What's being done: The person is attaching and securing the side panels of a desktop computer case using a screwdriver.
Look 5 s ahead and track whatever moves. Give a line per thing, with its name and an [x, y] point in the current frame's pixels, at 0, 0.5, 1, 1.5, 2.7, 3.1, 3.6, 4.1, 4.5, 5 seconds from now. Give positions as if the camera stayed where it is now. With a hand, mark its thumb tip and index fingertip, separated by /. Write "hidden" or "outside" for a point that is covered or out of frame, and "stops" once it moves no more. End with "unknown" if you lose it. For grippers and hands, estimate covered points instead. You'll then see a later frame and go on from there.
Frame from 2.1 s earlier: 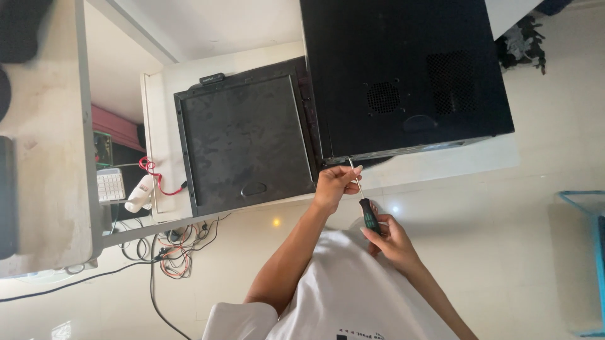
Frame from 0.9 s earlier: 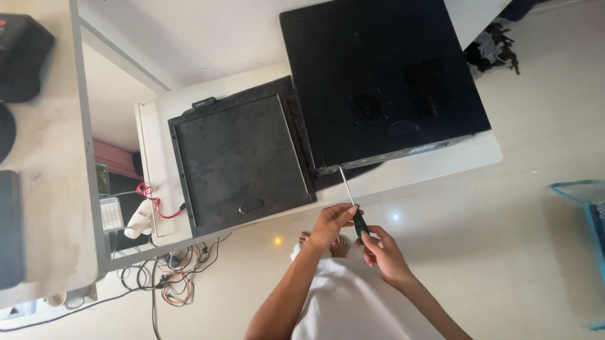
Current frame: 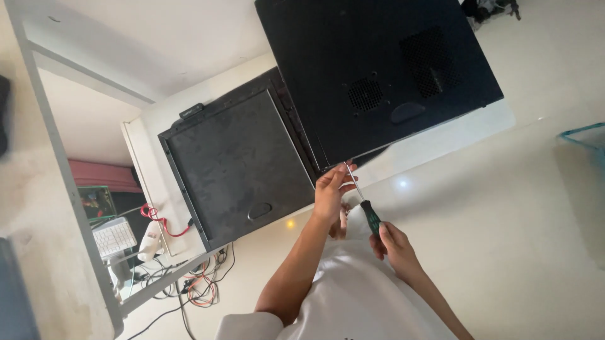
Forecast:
right hand: [380, 224]/[377, 241] [382, 225]/[375, 236] [378, 224]/[371, 237] [374, 232]/[376, 225] [382, 218]/[375, 228] [380, 220]/[378, 234] [373, 224]/[374, 226] [373, 223]/[375, 237] [363, 228]/[368, 227] [361, 228]/[366, 231]

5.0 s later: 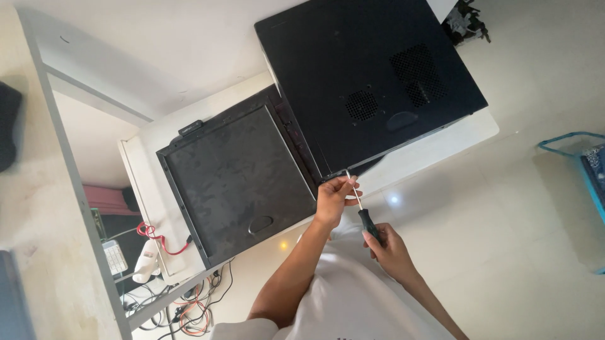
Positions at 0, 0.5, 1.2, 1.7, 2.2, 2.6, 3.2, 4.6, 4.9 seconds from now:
left hand: [353, 179]/[356, 181] [343, 173]/[349, 175] [343, 171]/[353, 168] [344, 175]/[351, 170] [345, 173]/[349, 169] [344, 174]/[348, 170] [346, 172]/[349, 170] [327, 165]/[348, 173] [328, 166]/[348, 173]
right hand: [365, 233]/[370, 237] [368, 230]/[369, 227] [370, 225]/[372, 224] [373, 219]/[363, 230] [374, 217]/[364, 223] [368, 217]/[365, 219] [361, 222]/[363, 219] [366, 208]/[356, 228] [366, 210]/[358, 219]

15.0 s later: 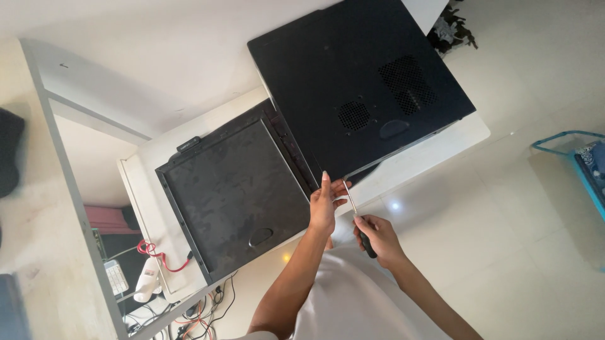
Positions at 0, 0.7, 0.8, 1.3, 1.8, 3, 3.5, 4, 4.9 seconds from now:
screwdriver with black and green handle: [357, 217] [360, 218] [356, 219] [357, 219] [361, 218] [464, 170] [477, 160] [480, 159] [482, 155]
left hand: [325, 173]/[345, 179] [325, 175]/[345, 180] [326, 174]/[345, 180] [326, 173]/[345, 179] [355, 195]/[356, 194] [454, 137]/[453, 133] [462, 129]/[460, 124] [463, 130]/[459, 123] [477, 139]/[475, 137]
right hand: [353, 216]/[352, 228] [357, 216]/[358, 229] [356, 214]/[353, 229] [354, 214]/[351, 236] [362, 221]/[357, 224] [472, 180]/[463, 179] [486, 171]/[476, 169] [490, 170]/[479, 170] [500, 156]/[481, 169]

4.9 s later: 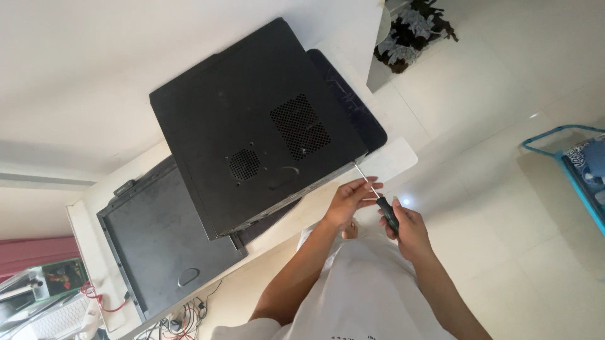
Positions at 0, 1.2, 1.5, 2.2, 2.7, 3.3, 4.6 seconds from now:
left hand: [370, 183]/[375, 178] [380, 208]/[377, 200] [379, 205]/[381, 195] [383, 200]/[380, 191] [351, 174]/[358, 160] [353, 180]/[353, 163] [353, 171]/[363, 168]
right hand: [394, 200]/[380, 212] [380, 228]/[380, 224] [397, 216]/[378, 220] [387, 220]/[382, 223] [391, 216]/[386, 229] [395, 210]/[378, 229] [395, 207]/[373, 219]

